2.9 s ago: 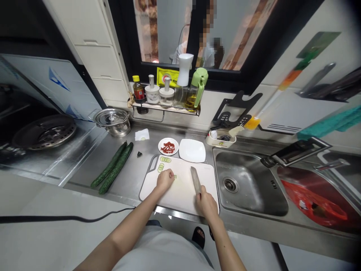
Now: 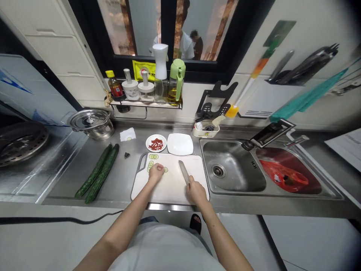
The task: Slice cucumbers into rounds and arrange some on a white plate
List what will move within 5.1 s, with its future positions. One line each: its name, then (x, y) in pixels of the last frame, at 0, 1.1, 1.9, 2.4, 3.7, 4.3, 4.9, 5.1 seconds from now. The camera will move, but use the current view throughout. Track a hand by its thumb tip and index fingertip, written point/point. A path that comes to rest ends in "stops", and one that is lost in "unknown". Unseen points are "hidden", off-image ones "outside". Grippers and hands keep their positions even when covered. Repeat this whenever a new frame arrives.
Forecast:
kitchen knife: (185, 174) (175, 183) (172, 179) (173, 180) (174, 180) (174, 180) (184, 174) (184, 174)
right hand: (191, 185)/(189, 180) (185, 194)/(181, 190) (182, 189)/(178, 185) (183, 191)/(178, 184) (183, 190)/(180, 186) (184, 188)/(181, 186) (191, 184)/(189, 180) (191, 183)/(189, 180)

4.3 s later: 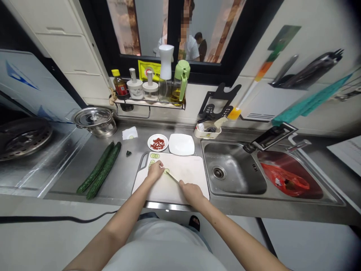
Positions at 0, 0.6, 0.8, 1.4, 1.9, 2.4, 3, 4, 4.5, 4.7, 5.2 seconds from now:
kitchen knife: (175, 179) (184, 174) (185, 174) (186, 174) (185, 173) (185, 173) (185, 173) (184, 172) (178, 178) stops
cucumber slice: (167, 171) (167, 171) (167, 171) (166, 172) (151, 171) (151, 171) hidden hidden hidden hidden hidden
cucumber slice: (157, 156) (157, 156) (157, 156) (157, 156) (157, 156) (157, 156) (157, 156) (168, 170) stops
left hand: (163, 168)/(162, 166) (165, 171)/(165, 169) (165, 169)/(165, 170) (165, 171)/(164, 171) (149, 170)/(149, 171) (149, 169)/(149, 170) (156, 157)/(157, 156) (165, 168)/(167, 167) stops
right hand: (185, 188)/(182, 186) (191, 184)/(189, 180) (191, 183)/(190, 180) (191, 183)/(189, 179) (191, 183)/(189, 179) (191, 183)/(189, 179) (191, 182)/(189, 177) (191, 182)/(188, 178) (188, 190)/(184, 185) (185, 191)/(182, 186) (185, 191)/(181, 186)

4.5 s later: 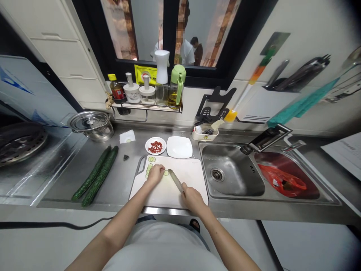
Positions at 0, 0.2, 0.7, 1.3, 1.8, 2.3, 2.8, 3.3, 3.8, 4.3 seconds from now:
kitchen knife: (177, 181) (175, 183) (174, 183) (172, 182) (173, 182) (173, 181) (173, 181) (173, 180) (180, 176) (183, 174)
right hand: (186, 193)/(183, 188) (183, 195)/(180, 190) (183, 195)/(179, 190) (181, 193)/(177, 189) (182, 194)/(178, 189) (182, 194)/(178, 189) (182, 193)/(178, 188) (183, 188)/(179, 186) (189, 186)/(186, 182) (190, 186)/(188, 182)

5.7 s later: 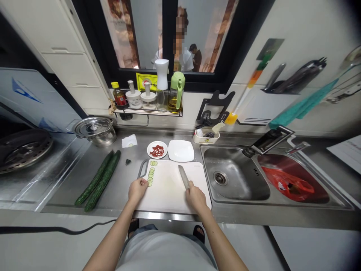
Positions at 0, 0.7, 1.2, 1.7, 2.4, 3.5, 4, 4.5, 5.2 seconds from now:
kitchen knife: (184, 178) (185, 178) (184, 178) (184, 178) (183, 178) (176, 189) (176, 189) (175, 187) (174, 186)
cucumber slice: (155, 163) (155, 163) (155, 164) (155, 163) (168, 176) stops
left hand: (147, 183)/(146, 184) (151, 172)/(151, 171) (153, 164)/(153, 163) (154, 163)/(155, 162) (165, 175)/(166, 174) (163, 174)/(163, 172) stops
right hand: (190, 190)/(189, 186) (190, 190)/(189, 186) (190, 190)/(189, 186) (190, 190)/(189, 186) (190, 190)/(188, 186) (186, 201)/(183, 197) (187, 200)/(183, 195) (185, 197)/(181, 193) (185, 198)/(180, 193)

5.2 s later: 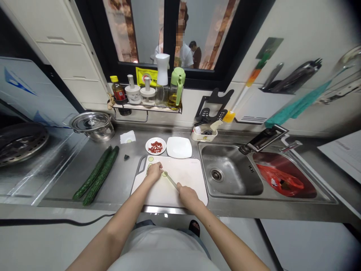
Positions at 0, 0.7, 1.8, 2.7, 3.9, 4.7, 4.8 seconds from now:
kitchen knife: (172, 181) (172, 181) (173, 181) (186, 174) stops
cucumber slice: (165, 174) (164, 174) (164, 174) (165, 174) (157, 178) (147, 181) (148, 182)
left hand: (162, 170)/(161, 168) (162, 170)/(161, 168) (161, 170)/(161, 168) (164, 173)/(164, 172) (154, 178)/(156, 175) (144, 181)/(145, 180) (145, 180)/(145, 178)
right hand: (183, 192)/(178, 188) (182, 189)/(178, 186) (184, 188)/(181, 187) (191, 186)/(190, 181) stops

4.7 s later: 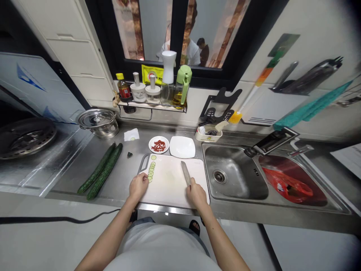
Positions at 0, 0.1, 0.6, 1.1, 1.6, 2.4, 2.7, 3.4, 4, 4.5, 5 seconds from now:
kitchen knife: (186, 175) (186, 174) (186, 174) (186, 174) (186, 174) (179, 179) (177, 182) stops
cucumber slice: (153, 157) (153, 157) (154, 157) (154, 157) (167, 172) stops
left hand: (146, 179)/(148, 178) (147, 178)/(147, 176) (153, 158)/(153, 155) (154, 156)/(154, 155) (166, 170)/(169, 170) (164, 170)/(164, 168) stops
right hand: (192, 186)/(191, 182) (191, 186)/(191, 181) (191, 186)/(190, 180) (191, 186)/(190, 180) (191, 186)/(190, 181) (189, 192)/(186, 188) (189, 194)/(185, 190) (189, 193)/(184, 190) (187, 190)/(184, 188) stops

